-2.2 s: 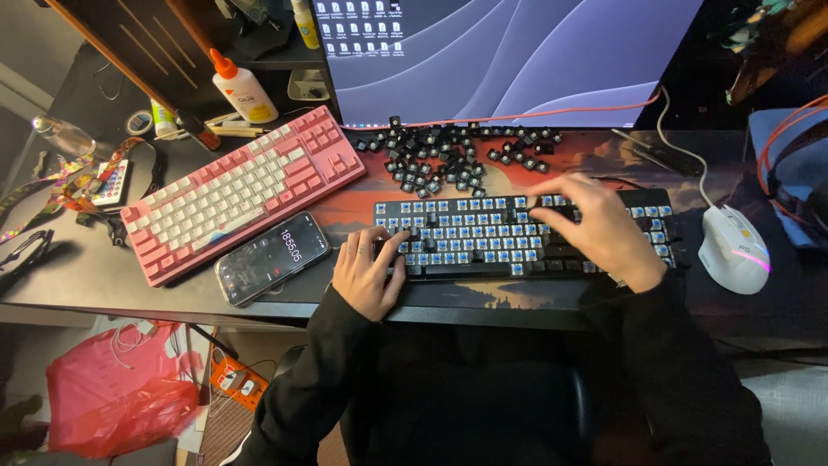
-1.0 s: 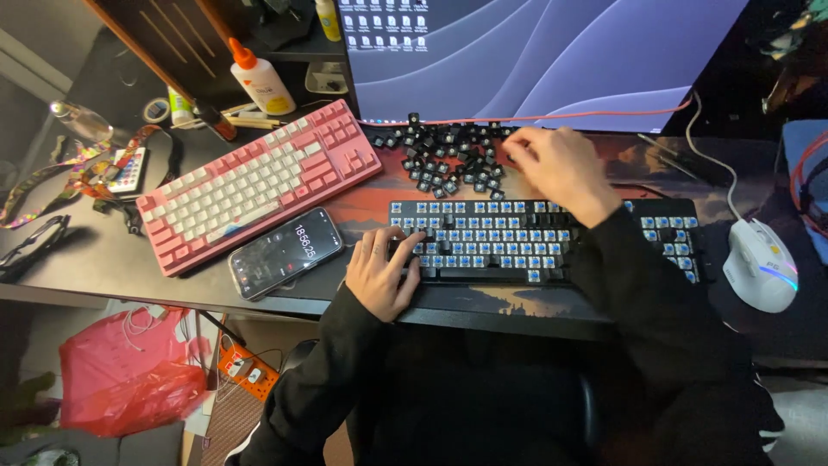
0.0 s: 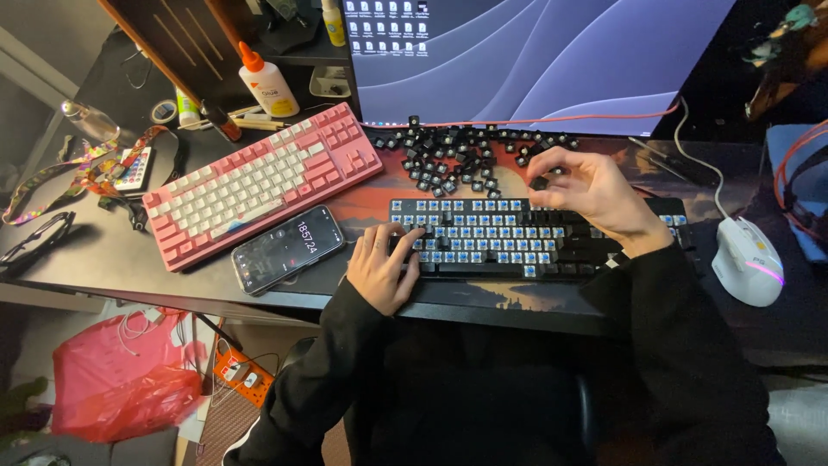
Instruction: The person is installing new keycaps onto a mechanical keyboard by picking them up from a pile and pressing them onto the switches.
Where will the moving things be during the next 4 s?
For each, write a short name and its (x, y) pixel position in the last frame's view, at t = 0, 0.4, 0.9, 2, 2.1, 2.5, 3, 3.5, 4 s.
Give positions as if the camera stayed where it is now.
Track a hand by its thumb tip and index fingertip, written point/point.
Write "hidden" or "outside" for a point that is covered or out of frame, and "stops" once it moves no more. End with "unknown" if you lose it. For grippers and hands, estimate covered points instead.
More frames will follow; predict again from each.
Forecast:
black keycap: (538, 183) (591, 190) (682, 238) (661, 254) (661, 254) (658, 256) hidden hidden hidden
black keycap: hidden hidden hidden hidden hidden hidden hidden (546, 158) (577, 189)
right hand: (534, 200)/(528, 173) (587, 198)/(577, 173) (687, 258)/(681, 238) (687, 283)/(666, 256) (678, 282)/(669, 251) (667, 291)/(662, 263) (609, 205)/(606, 184) (553, 163)/(543, 152) (576, 200)/(574, 176)

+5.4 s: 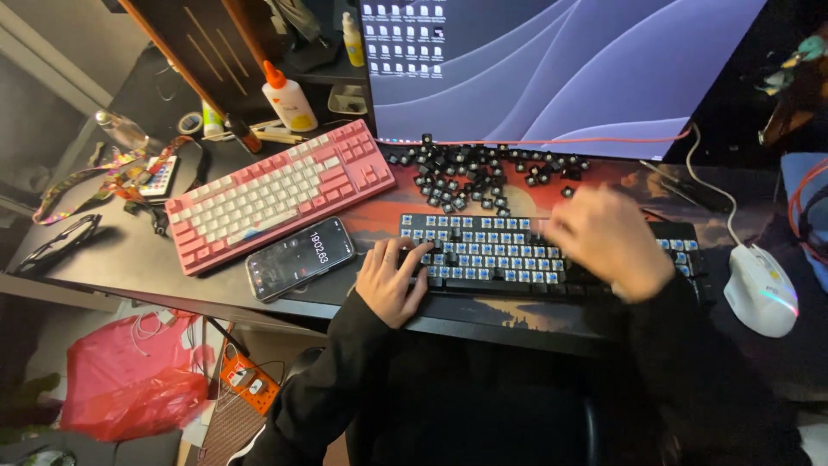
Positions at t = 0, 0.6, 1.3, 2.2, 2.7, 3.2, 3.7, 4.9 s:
black keycap: hidden (544, 164) (539, 147) (478, 225) (460, 267) (455, 270) hidden hidden
left hand: (424, 268)/(430, 245) (426, 268)/(428, 242) (425, 268)/(432, 244) (425, 266)/(430, 243) (427, 271)/(435, 261) (426, 271)/(433, 266) (425, 270)/(433, 263) (511, 264)/(495, 210)
right hand: (541, 224)/(559, 233) (543, 172)/(542, 161) (539, 151)/(534, 137) (481, 237)/(467, 218) (469, 273)/(464, 267) (466, 274)/(465, 273) (470, 288)/(463, 269) (741, 286)/(757, 247)

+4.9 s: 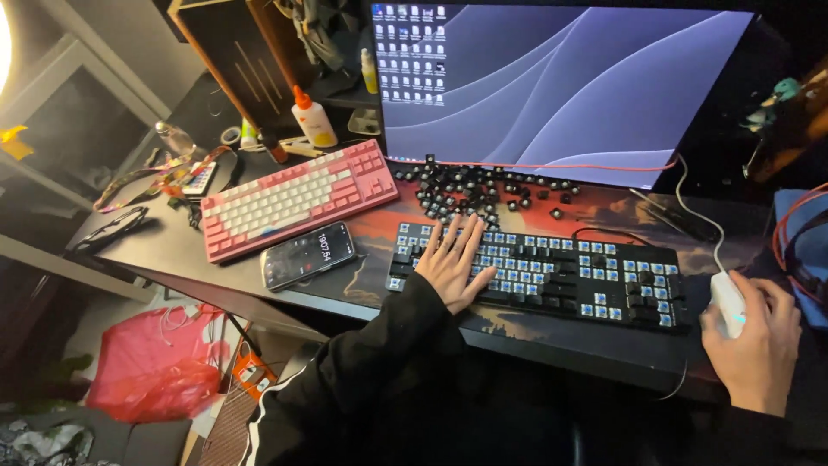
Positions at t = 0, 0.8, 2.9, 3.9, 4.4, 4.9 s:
white wired mouse: (728, 304) (759, 306) (764, 298) (760, 295) (742, 301) (743, 300)
left hand: (494, 272)/(482, 221) (455, 253)/(443, 209) unknown
right hand: (720, 312)/(733, 274) (744, 311)/(755, 283) (744, 305)/(763, 276) (742, 303)/(758, 272) (733, 309)/(745, 277) (727, 311)/(761, 282)

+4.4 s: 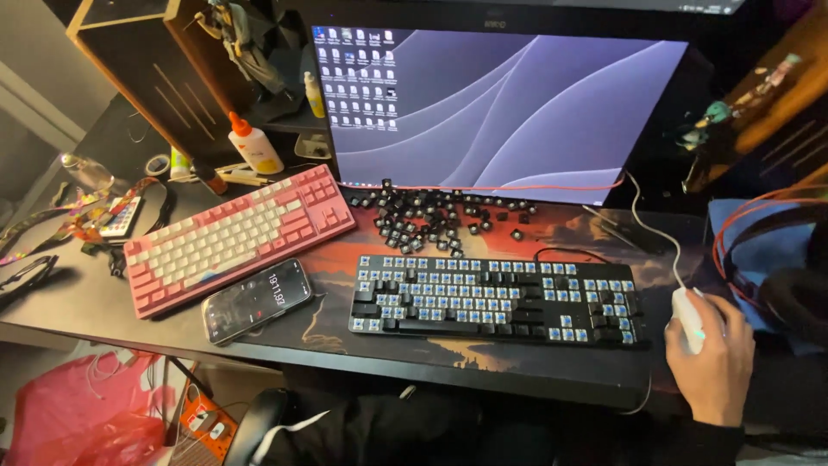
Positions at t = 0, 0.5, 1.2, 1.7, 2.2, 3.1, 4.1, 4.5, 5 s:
right hand: (681, 325)/(689, 295) (675, 326)/(703, 299) (677, 322)/(715, 285) (678, 320)/(710, 284) (676, 321)/(700, 287) (674, 321)/(695, 289) stops

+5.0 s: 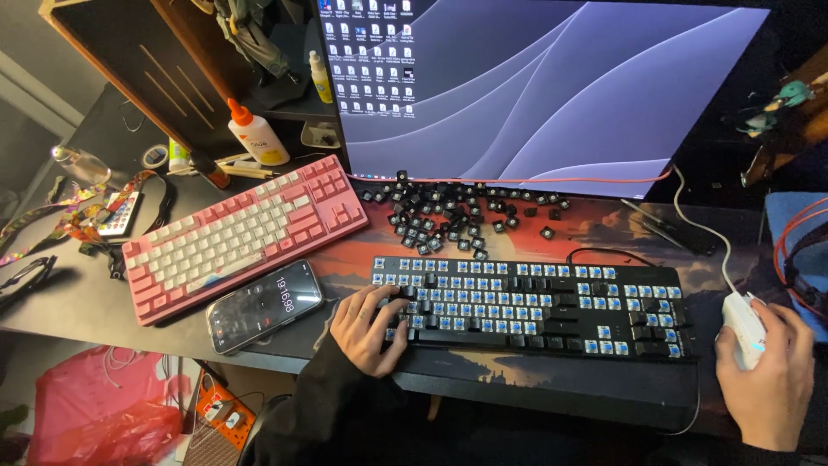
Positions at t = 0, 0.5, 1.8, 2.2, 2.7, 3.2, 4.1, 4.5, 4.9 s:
right hand: (731, 334)/(754, 303) (730, 333)/(764, 306) (730, 336)/(762, 303) (733, 336)/(757, 305) (732, 335)/(761, 303) (735, 333)/(763, 302) (735, 333)/(775, 303) (737, 332)/(774, 303) (781, 331)/(792, 317)

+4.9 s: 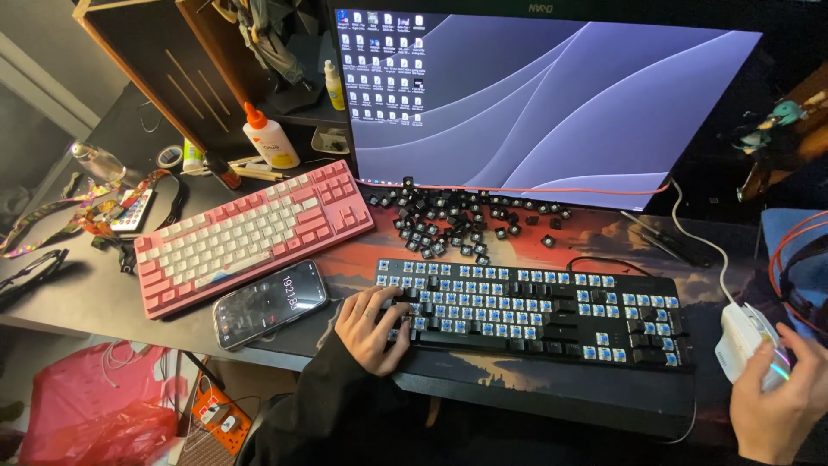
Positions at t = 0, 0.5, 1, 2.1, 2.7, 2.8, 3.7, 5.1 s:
left hand: (407, 320)/(406, 308) (408, 319)/(408, 308) (407, 319)/(407, 307) (407, 320)/(407, 308) (409, 309)/(408, 302) (410, 301)/(410, 299) (404, 305)/(407, 307) (411, 310)/(412, 307)
right hand: (774, 342)/(785, 329) (775, 345)/(792, 328) (730, 347)/(785, 313) (737, 339)/(772, 317) (770, 403)/(763, 404) (718, 388)/(720, 392) (465, 231)/(464, 214) (467, 215)/(465, 199)

